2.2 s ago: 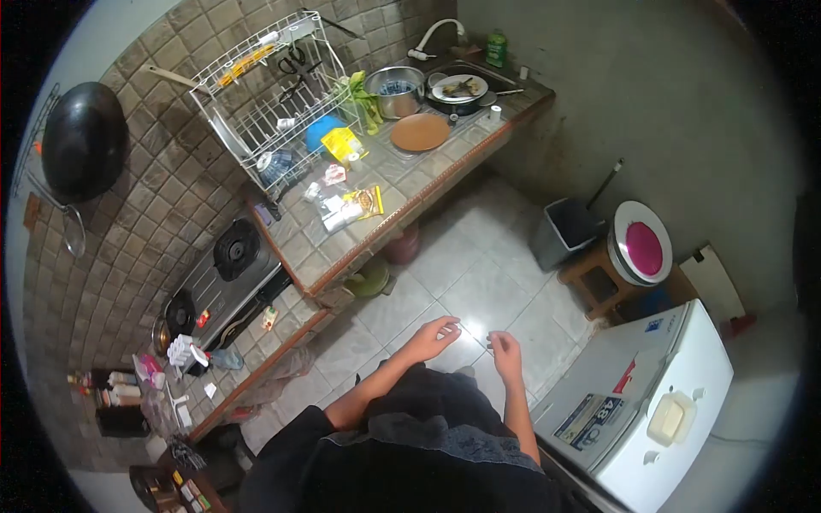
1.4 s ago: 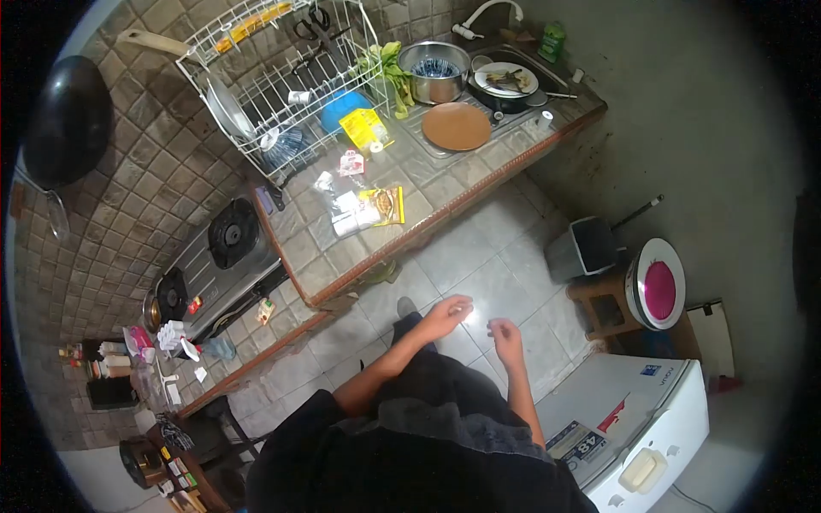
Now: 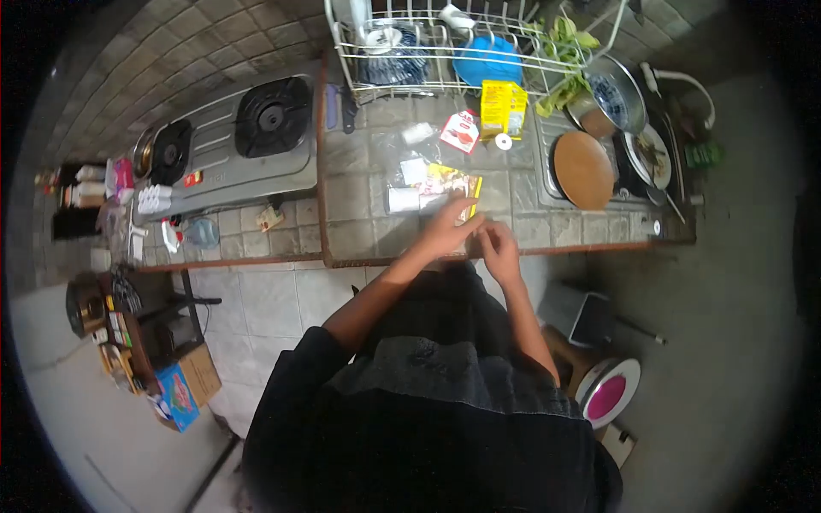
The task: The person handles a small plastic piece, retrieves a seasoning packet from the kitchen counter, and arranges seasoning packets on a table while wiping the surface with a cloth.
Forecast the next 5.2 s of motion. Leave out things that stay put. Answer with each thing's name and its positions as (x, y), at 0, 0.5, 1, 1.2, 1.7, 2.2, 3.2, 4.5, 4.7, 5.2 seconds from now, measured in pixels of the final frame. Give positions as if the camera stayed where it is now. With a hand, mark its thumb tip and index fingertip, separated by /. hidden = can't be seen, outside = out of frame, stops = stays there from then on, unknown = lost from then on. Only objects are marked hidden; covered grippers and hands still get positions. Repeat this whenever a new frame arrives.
yellow Racik seasoning packet: (454, 187) (448, 181) (453, 188) (470, 194) (489, 203) (484, 208) (494, 207) (460, 232) (446, 241) (379, 295)
left hand: (479, 219)/(474, 201) (494, 211)/(480, 184) (486, 210)/(467, 183) (481, 211)/(460, 185) (483, 216)/(469, 198) (474, 213)/(467, 208) (473, 209)/(462, 198) (476, 263)/(476, 255) (461, 276)/(461, 266) (384, 345)/(382, 331)
right hand: (481, 231)/(481, 229) (478, 209)/(471, 191) (482, 213)/(478, 195) (495, 220)/(495, 202) (517, 224)/(521, 210) (515, 210)/(519, 198) (530, 214)/(528, 207) (502, 254)/(495, 246) (490, 268)/(483, 260) (415, 339)/(408, 328)

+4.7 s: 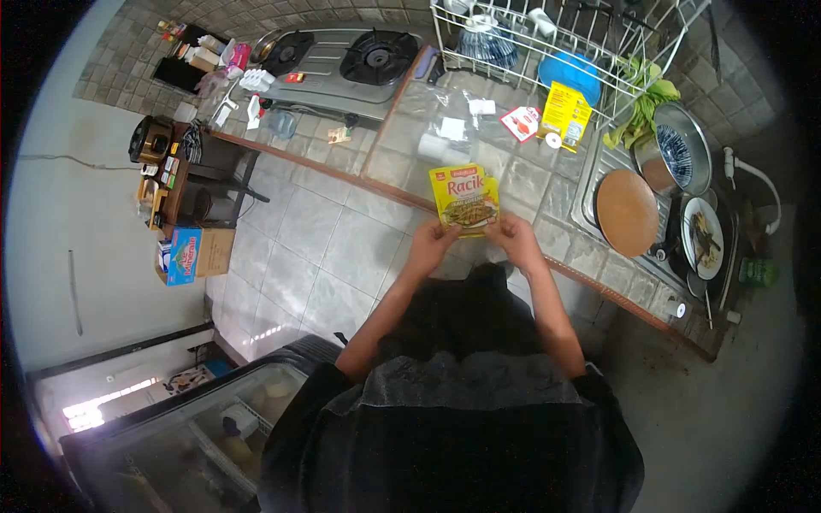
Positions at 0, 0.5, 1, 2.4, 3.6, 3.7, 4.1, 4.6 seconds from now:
yellow Racik seasoning packet: (464, 200) (370, 221) (298, 250) (207, 229) (167, 200) (167, 197) (169, 188) (163, 172)
left hand: (459, 228)/(463, 221) (362, 253)/(368, 243) (301, 279)/(308, 272) (213, 243)/(214, 239) (168, 210)/(172, 208) (168, 206)/(172, 204) (171, 198)/(171, 197) (164, 186)/(165, 183)
right hand: (487, 231)/(485, 223) (388, 256)/(388, 244) (320, 272)/(317, 262) (218, 227)/(219, 224) (174, 193)/(176, 194) (174, 189)/(177, 189) (175, 182)/(179, 182) (168, 172)/(169, 170)

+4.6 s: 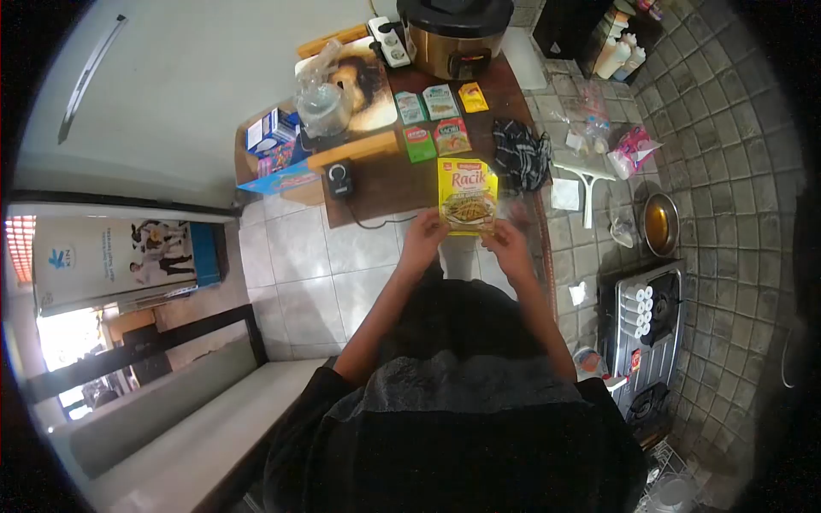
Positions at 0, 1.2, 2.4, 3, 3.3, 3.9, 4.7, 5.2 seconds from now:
yellow Racik seasoning packet: (467, 196) (437, 132) (500, 150) stops
black cloth with white pattern: (521, 154) (521, 154) (552, 166) (519, 167) (517, 173) (526, 171) (522, 174) (519, 172)
left hand: (447, 227)/(446, 210) (421, 159)/(419, 148) (488, 165)/(485, 159) (499, 195)/(497, 176) (498, 197)/(495, 178) unknown
right hand: (484, 235)/(484, 223) (486, 156)/(487, 154) (573, 157)/(574, 154) (521, 169)/(518, 155) (515, 172)/(509, 158) (522, 163)/(516, 149) (518, 148)/(513, 135) (509, 145)/(500, 135)

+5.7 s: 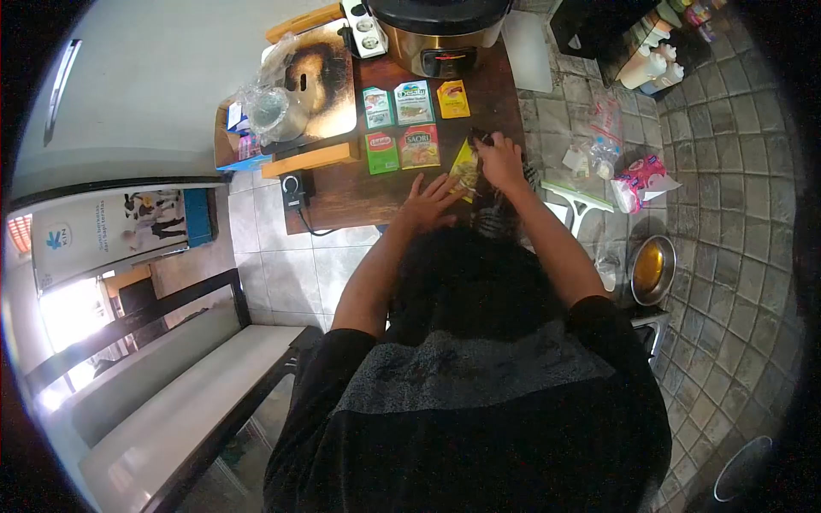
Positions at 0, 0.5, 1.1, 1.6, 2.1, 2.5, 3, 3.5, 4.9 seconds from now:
black cloth with white pattern: (494, 192) (495, 192) (503, 199) (499, 200) (496, 197) (499, 198) (496, 197) (503, 201) (506, 210)
right hand: (486, 155)/(476, 141) (482, 157)/(474, 143) (497, 170)/(489, 157) (489, 163)/(483, 151) (489, 157)/(479, 143) (483, 164)/(470, 153) (482, 167)/(469, 153) (496, 177)/(485, 164) (506, 174)/(509, 159)

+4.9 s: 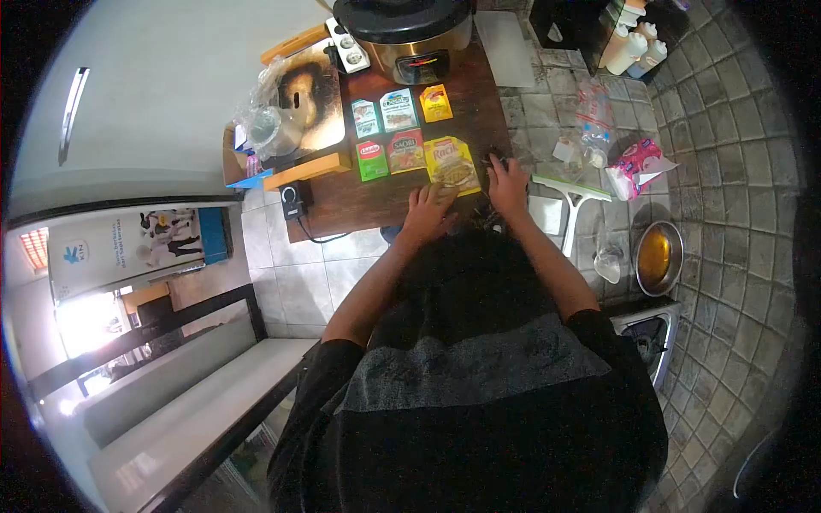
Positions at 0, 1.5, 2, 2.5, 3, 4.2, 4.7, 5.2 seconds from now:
left hand: (454, 215)/(457, 188) (440, 196)/(441, 181) (449, 189)/(452, 180) stops
right hand: (491, 170)/(493, 155) (491, 170)/(491, 156) (499, 170)/(500, 158) (473, 197)/(462, 183) (478, 194)/(465, 178) (482, 192)/(469, 178) (491, 183)/(484, 169) (489, 185)/(483, 169)

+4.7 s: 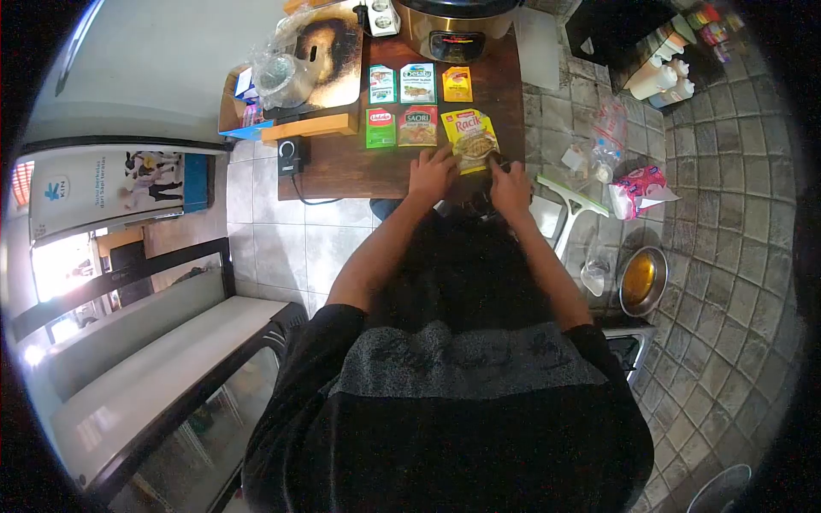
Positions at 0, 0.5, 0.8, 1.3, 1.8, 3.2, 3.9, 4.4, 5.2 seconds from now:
right hand: (499, 174)/(495, 160) (497, 176)/(493, 159) (477, 181)/(467, 166) (479, 185)/(469, 167) (486, 177)/(479, 163) (501, 173)/(500, 158) (502, 174)/(502, 158) (512, 172)/(512, 161) (504, 148)/(491, 132)

